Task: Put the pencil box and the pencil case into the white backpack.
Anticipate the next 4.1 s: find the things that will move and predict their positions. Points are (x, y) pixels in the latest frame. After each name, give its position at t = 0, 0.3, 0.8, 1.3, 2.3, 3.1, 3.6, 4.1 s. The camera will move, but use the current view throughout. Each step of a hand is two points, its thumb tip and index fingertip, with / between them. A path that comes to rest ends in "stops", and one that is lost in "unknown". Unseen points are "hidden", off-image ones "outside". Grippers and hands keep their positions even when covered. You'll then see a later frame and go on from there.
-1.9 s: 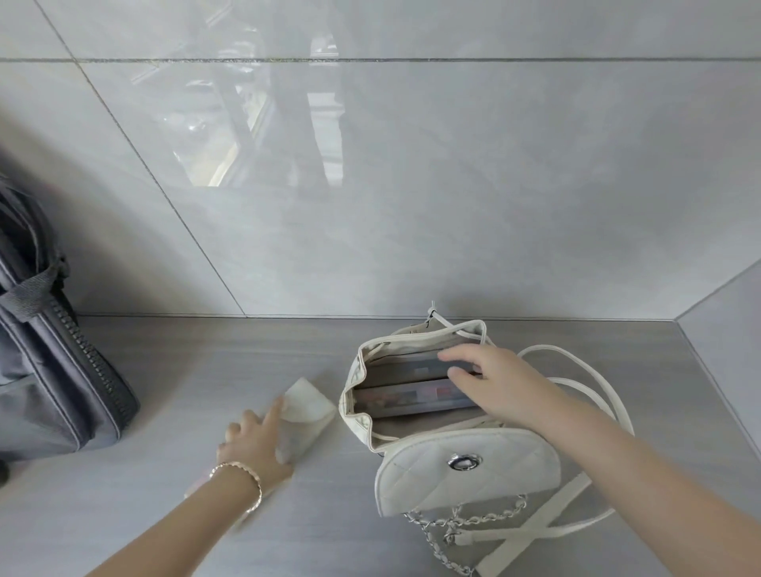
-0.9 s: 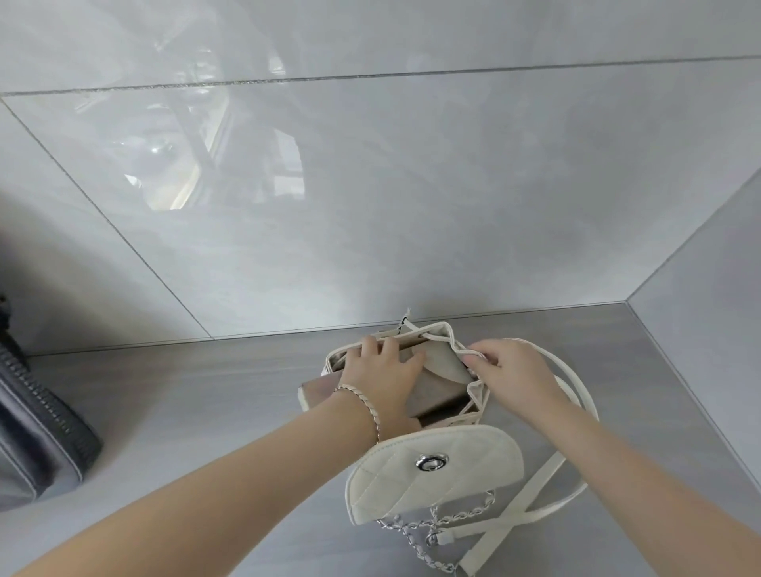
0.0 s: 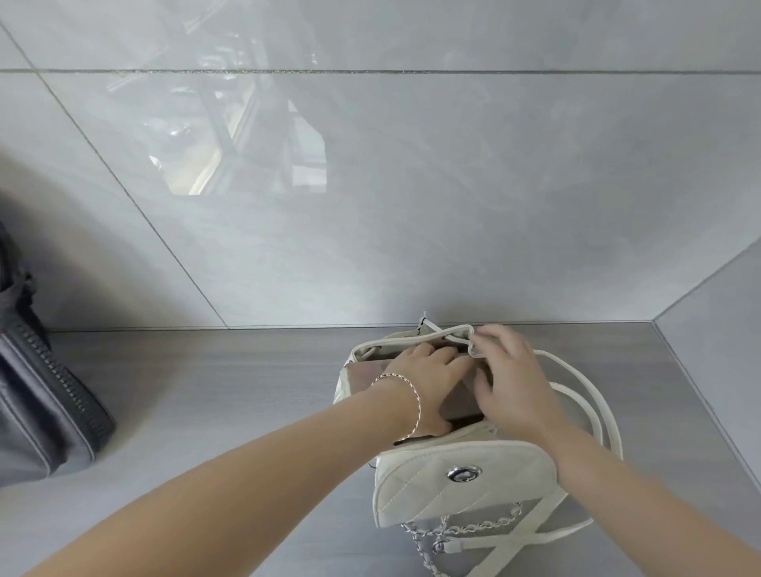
white quilted backpack: (449, 438) (444, 440) (454, 458) (454, 440) (449, 440) (444, 449) (442, 471) (439, 471)
pink and grey printed pencil case: (422, 390) (428, 389) (422, 415) (426, 392) (426, 401) (421, 402) (426, 418) (429, 422)
left hand: (451, 420)/(470, 358) (434, 404)/(423, 339) (384, 397)/(373, 386) (379, 447)/(371, 440) (366, 400)/(343, 417) (345, 358)/(336, 372) (380, 365)/(365, 370) (366, 374)/(358, 375)
right hand: (481, 370)/(464, 345) (428, 407)/(425, 322) (405, 452)/(394, 383) (398, 420)/(407, 373) (403, 426)/(407, 370) (387, 402)/(383, 359) (375, 393)/(397, 398) (412, 333)/(437, 346)

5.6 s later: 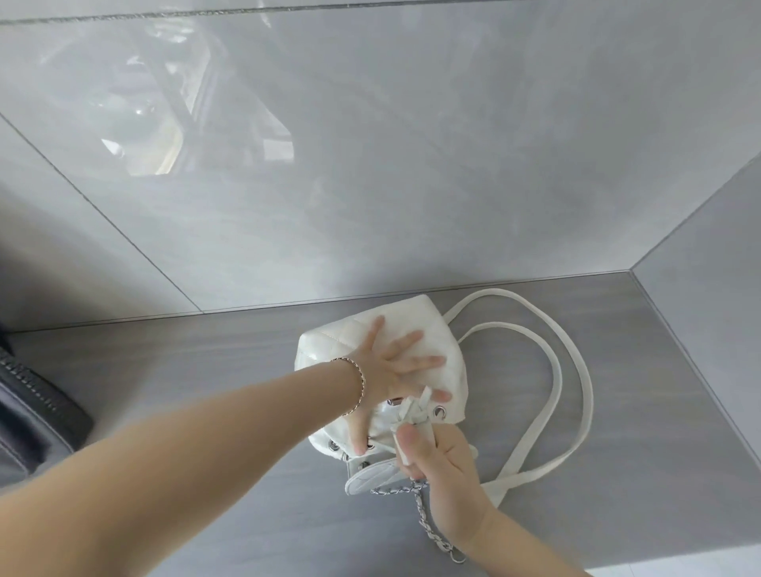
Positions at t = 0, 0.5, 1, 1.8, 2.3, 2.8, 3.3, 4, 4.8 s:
left hand: (361, 443)/(449, 390) (421, 358)/(401, 388) (429, 399)/(418, 396) (431, 408)/(421, 412) (333, 363)/(325, 348) (389, 397)/(391, 389) (388, 396)/(376, 402) (381, 375)/(359, 361) (378, 406)/(307, 358)
right hand: (392, 429)/(417, 495) (398, 393)/(396, 419) (386, 397)/(368, 411) (391, 430)/(389, 429) (394, 416)/(403, 407) (383, 475)/(398, 460) (378, 388)/(383, 391) (386, 397)/(390, 402) (415, 377)/(449, 342)

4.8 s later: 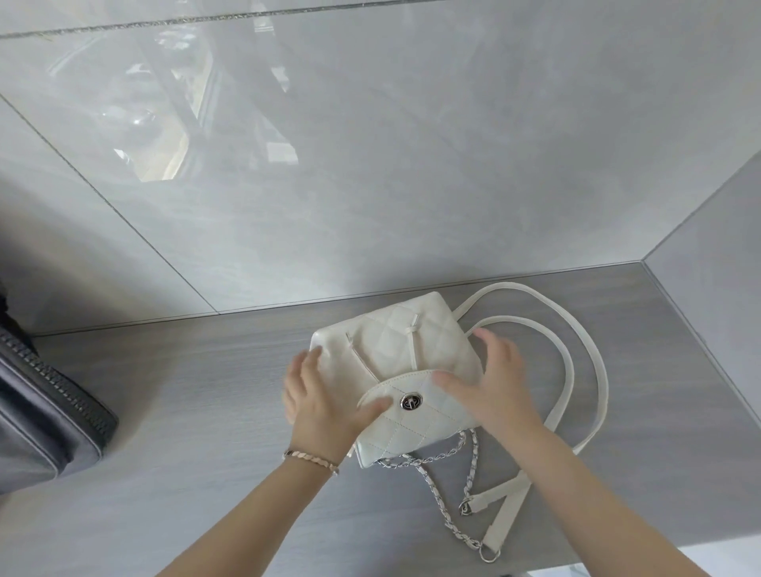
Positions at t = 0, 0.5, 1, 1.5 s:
white quilted backpack: (397, 376) (411, 365) (648, 325) (643, 345)
left hand: (397, 399)/(324, 353) (407, 387)/(363, 370) (646, 336)/(560, 334) (646, 375)/(615, 384)
right hand: (432, 369)/(464, 335) (455, 355)/(483, 349) (720, 287)/(746, 322) (704, 307)/(699, 296)

